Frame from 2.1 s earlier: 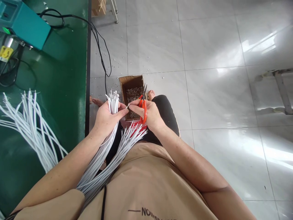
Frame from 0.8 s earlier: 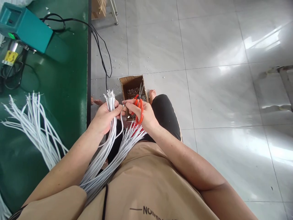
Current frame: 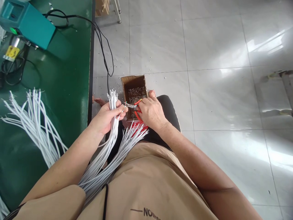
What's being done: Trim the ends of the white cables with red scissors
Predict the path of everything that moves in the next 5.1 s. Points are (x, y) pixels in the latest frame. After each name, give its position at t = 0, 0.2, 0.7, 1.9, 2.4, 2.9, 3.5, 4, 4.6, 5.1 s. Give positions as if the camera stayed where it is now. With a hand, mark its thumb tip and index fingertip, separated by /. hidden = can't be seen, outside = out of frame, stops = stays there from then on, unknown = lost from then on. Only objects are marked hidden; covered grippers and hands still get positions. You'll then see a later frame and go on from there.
red-handled scissors: (136, 108) (137, 108) (146, 100) (140, 111) (130, 118) (130, 117) (131, 117) (136, 108) (136, 107) (136, 93)
bundle of white cables: (114, 119) (114, 119) (115, 122) (106, 120) (105, 120) (105, 120) (106, 121) (105, 120) (106, 121) (108, 121)
left hand: (127, 107)/(118, 107) (127, 107)/(118, 107) (126, 119)/(126, 105) (120, 115)/(117, 108) (120, 114)/(115, 107) (121, 115)/(115, 108) (122, 116)/(116, 110) (121, 114)/(115, 109) (121, 114)/(114, 109) (121, 107)/(120, 102)
right hand: (137, 106)/(139, 109) (138, 106)/(141, 111) (135, 97)/(135, 99) (133, 109)/(135, 115) (125, 119)/(133, 123) (126, 117)/(133, 120) (128, 118)/(135, 121) (122, 109)/(122, 111) (122, 105)/(127, 113) (124, 92)/(122, 93)

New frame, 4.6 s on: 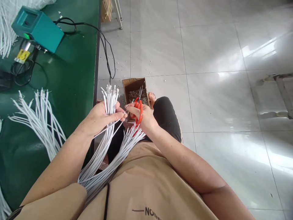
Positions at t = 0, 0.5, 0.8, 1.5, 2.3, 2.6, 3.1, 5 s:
red-handled scissors: (139, 106) (139, 93) (141, 95) (138, 106) (138, 108) (143, 98) (143, 97) hidden
left hand: (125, 113)/(118, 108) (125, 106)/(123, 102) (129, 103)/(121, 101) (131, 103)/(127, 101) (129, 104)/(126, 104) (129, 103)/(127, 102) (127, 102)/(124, 104) (128, 101)/(125, 96)
right hand: (126, 105)/(130, 112) (128, 92)/(126, 93) (123, 95)/(128, 101) (136, 107)/(141, 110) (136, 108)/(139, 110) (134, 99)/(131, 99) (130, 99)/(131, 101) unknown

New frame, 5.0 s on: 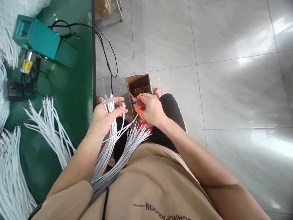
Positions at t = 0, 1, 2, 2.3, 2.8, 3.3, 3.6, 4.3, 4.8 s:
red-handled scissors: hidden (137, 101) (135, 103) (132, 105) (132, 106) (134, 105) (134, 97) (137, 98) (137, 100)
left hand: (127, 106)/(123, 99) (126, 107)/(123, 97) (122, 105)/(111, 105) (123, 105)/(112, 105) stops

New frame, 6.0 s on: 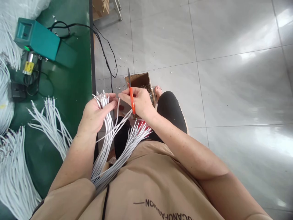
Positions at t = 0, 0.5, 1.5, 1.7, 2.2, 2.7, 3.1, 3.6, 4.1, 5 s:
red-handled scissors: (131, 94) (132, 100) (127, 106) (128, 105) (130, 99) (133, 99) (135, 96) (133, 93) (127, 98) (128, 102)
left hand: (120, 104)/(117, 97) (120, 104)/(110, 100) (122, 105)/(111, 102) (121, 104)/(111, 102) (123, 105)/(111, 102) (121, 105)/(113, 102) (122, 104)/(113, 101) (119, 106)/(119, 93) (118, 104)/(115, 97) (119, 104)/(108, 104)
right hand: (117, 94)/(120, 98) (126, 98)/(131, 105) (127, 107)/(132, 110) (128, 106)/(133, 110) (119, 101)/(119, 101) (121, 101)/(122, 104) (123, 94)/(125, 98) (123, 91)/(122, 92) (116, 99)/(119, 102) (128, 103)/(132, 105)

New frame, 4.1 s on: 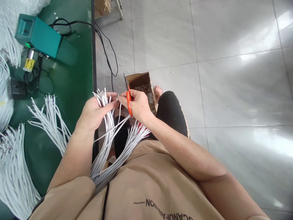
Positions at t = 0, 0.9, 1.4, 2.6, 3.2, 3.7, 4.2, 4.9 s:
red-handled scissors: (129, 97) (129, 101) (129, 102) (133, 95) (137, 94) (135, 92) (133, 96) (128, 104)
left hand: (120, 102)/(116, 95) (120, 102)/(109, 102) (118, 101)/(109, 104) (121, 102)/(113, 104) (121, 100)/(111, 102) (120, 105)/(120, 92) (119, 105)/(109, 103) (119, 104)/(108, 103)
right hand: (117, 97)/(120, 100) (129, 102)/(133, 104) (130, 103)/(133, 105) (120, 98)/(123, 100) (120, 88)/(125, 98) (123, 89)/(124, 92) (119, 93)/(127, 104) (126, 105)/(131, 109)

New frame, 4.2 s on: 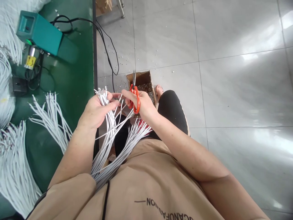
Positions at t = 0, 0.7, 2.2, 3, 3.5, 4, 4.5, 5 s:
red-handled scissors: (135, 94) (129, 103) (134, 94) (129, 88) (133, 97) (129, 101) (130, 101) (134, 93)
left hand: (121, 103)/(110, 101) (120, 102)/(109, 101) (125, 103)/(116, 102) (120, 99)/(120, 95) (122, 101)/(113, 95) (122, 100)/(116, 98) (119, 98)/(117, 98) (123, 100)/(119, 98)
right hand: (121, 91)/(128, 103) (127, 104)/(132, 107) (121, 93)/(126, 98) (115, 90)/(118, 92) (121, 94)/(126, 100) (128, 101)/(132, 104) (129, 102)/(134, 105) (119, 94)/(121, 97)

